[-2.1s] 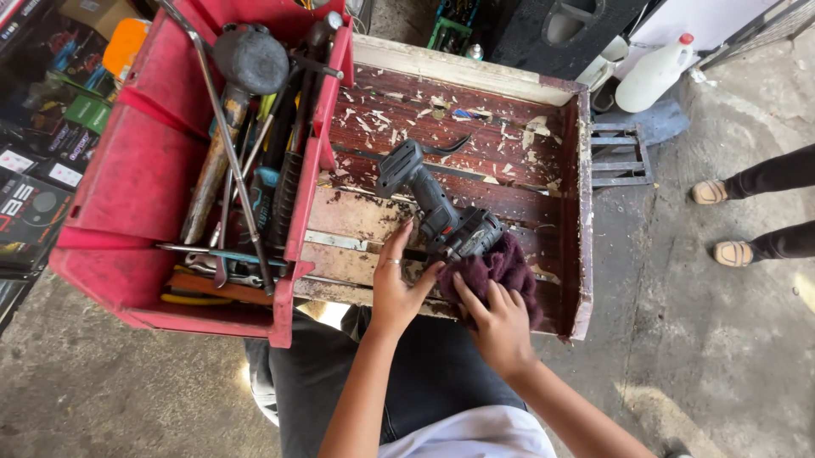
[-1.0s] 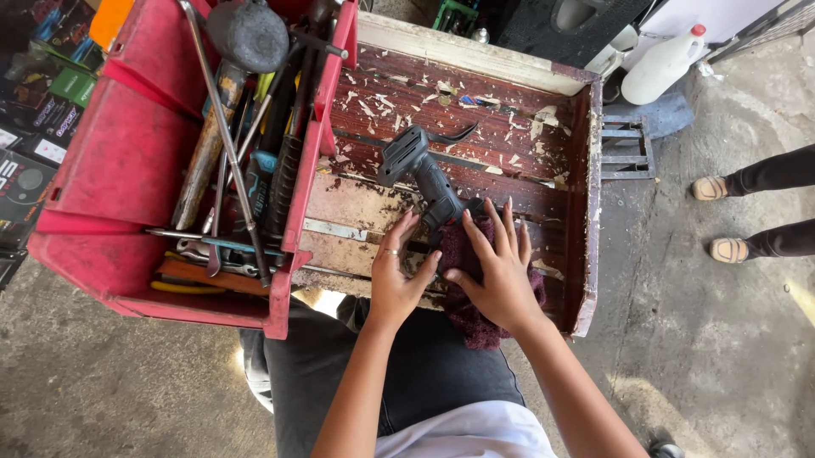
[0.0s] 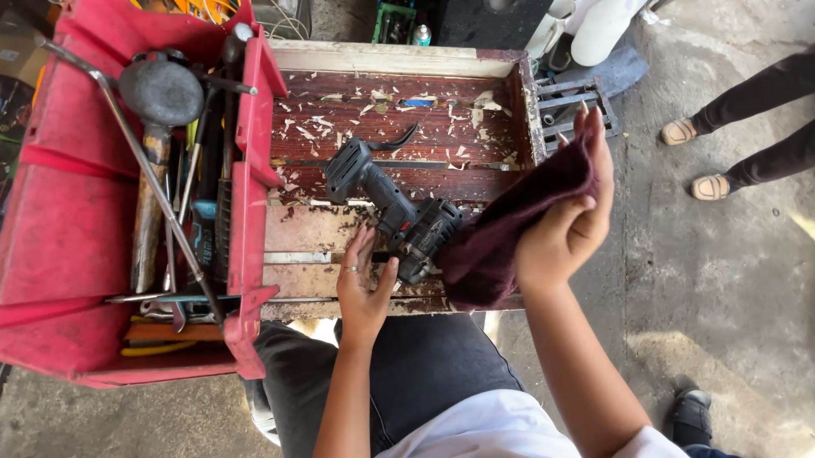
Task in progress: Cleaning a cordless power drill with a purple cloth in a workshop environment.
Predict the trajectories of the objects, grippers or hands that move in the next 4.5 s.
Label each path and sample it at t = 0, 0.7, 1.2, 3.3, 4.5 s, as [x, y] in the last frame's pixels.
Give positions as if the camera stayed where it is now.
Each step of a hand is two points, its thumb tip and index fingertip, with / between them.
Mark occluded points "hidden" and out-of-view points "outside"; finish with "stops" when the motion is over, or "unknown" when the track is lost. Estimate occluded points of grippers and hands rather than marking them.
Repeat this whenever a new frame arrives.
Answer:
purple cloth: [509, 235] [474, 235] [554, 228] [412, 236] [547, 267]
left hand: [396, 261]/[365, 229] [383, 261]/[368, 234] [380, 269]/[366, 236] unknown
right hand: [566, 185]/[567, 129] [456, 242]/[468, 205] [486, 240]/[505, 186] [422, 234]/[440, 232] [548, 228]/[548, 203]

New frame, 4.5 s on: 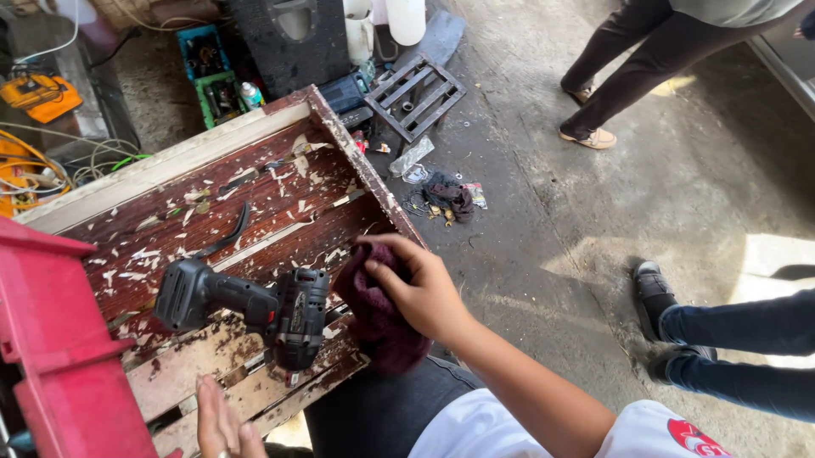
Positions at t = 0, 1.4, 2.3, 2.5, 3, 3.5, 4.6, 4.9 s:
black cordless drill: [250, 303] [261, 298] [260, 305] [250, 299] [277, 346] [276, 339] [282, 332] [280, 328]
purple cloth: [378, 309] [294, 268] [324, 277] [325, 279] [347, 356] [306, 330] [342, 307] [342, 295]
left hand: [279, 419]/[245, 379] [327, 358]/[255, 339] [326, 356]/[245, 346] [312, 361]/[233, 349] [219, 433]/[167, 436] [330, 367]/[245, 363] stops
right hand: [358, 275]/[350, 251] [296, 279]/[291, 263] [304, 260]/[318, 274] [306, 263]/[324, 281] [342, 347]/[345, 339] [268, 364]/[255, 357] [296, 351]/[299, 314] [293, 333]/[310, 303]

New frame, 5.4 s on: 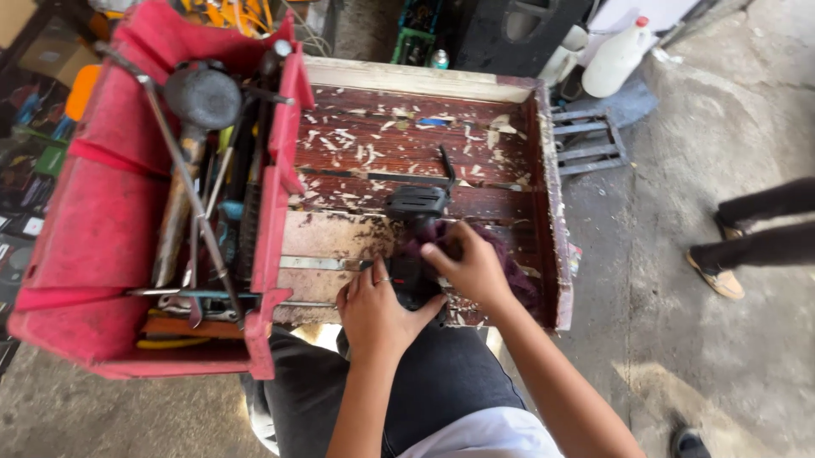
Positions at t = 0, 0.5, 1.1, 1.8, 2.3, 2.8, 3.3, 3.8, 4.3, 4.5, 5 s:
right hand: [422, 249]/[446, 242] [423, 234]/[441, 224] [415, 248]/[427, 239] [418, 245]/[432, 244] [421, 234]/[438, 243] [420, 234]/[428, 242] [419, 232]/[426, 243] [420, 225]/[424, 241] [422, 228]/[430, 248] [418, 242]/[430, 265] [423, 244]/[436, 271]

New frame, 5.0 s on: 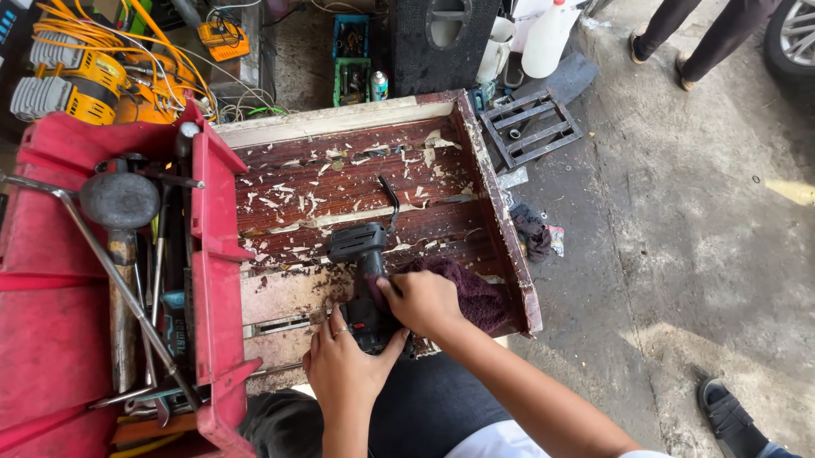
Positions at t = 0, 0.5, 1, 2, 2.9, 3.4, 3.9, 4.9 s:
purple cloth: [456, 288] [455, 287] [444, 285] [434, 287] [426, 296] [415, 295] stops
right hand: [379, 275]/[400, 297] [378, 274]/[402, 296] [377, 278]/[400, 292] [378, 299]/[408, 296] [373, 300]/[402, 293] [375, 267]/[409, 280] [374, 286]/[406, 288] [374, 274]/[408, 281]

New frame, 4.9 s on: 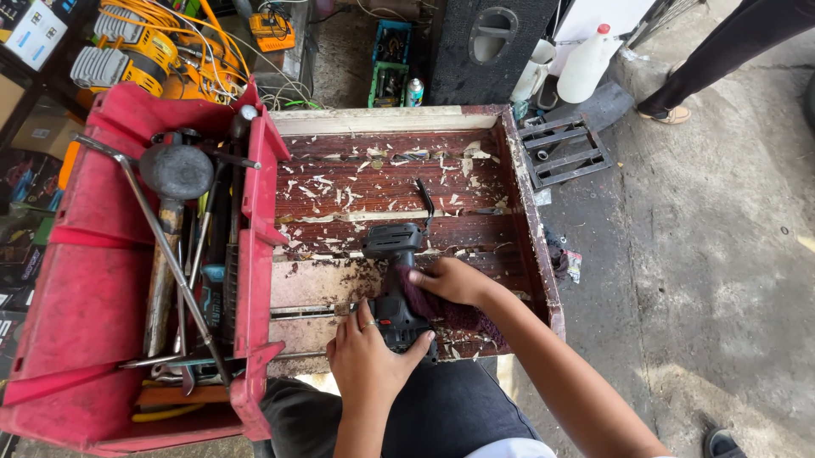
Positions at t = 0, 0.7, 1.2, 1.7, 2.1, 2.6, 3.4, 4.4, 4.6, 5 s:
purple cloth: [446, 303] [445, 299] [448, 297] [449, 299] [441, 296] [446, 298] [455, 296] [441, 288] [443, 289] [434, 272]
right hand: [406, 279]/[438, 290] [404, 270]/[437, 288] [401, 266]/[436, 289] [403, 270]/[439, 286] [403, 265]/[431, 284] [403, 270]/[435, 288] [405, 259]/[435, 289] [408, 247]/[426, 275] [408, 246]/[433, 280] [429, 229]/[443, 253]

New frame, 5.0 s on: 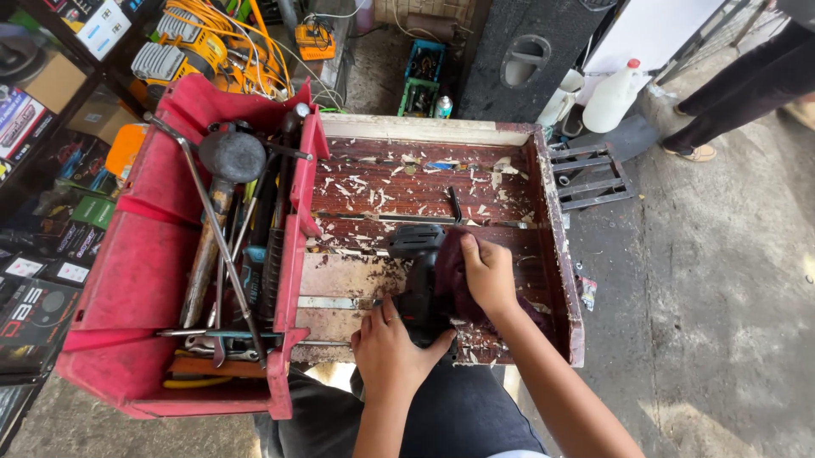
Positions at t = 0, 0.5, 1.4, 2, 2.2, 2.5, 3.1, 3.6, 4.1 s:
purple cloth: [461, 277] [455, 275] [453, 273] [463, 277] [465, 273] [468, 274] [475, 274] [473, 278] [479, 300]
right hand: [460, 236]/[472, 260] [414, 252]/[444, 213] [437, 257]/[443, 246] [444, 256]/[464, 238] [446, 252]/[466, 238] [451, 254]/[471, 239] [457, 259]/[469, 238] [449, 243]/[454, 236] [425, 293]/[429, 282]

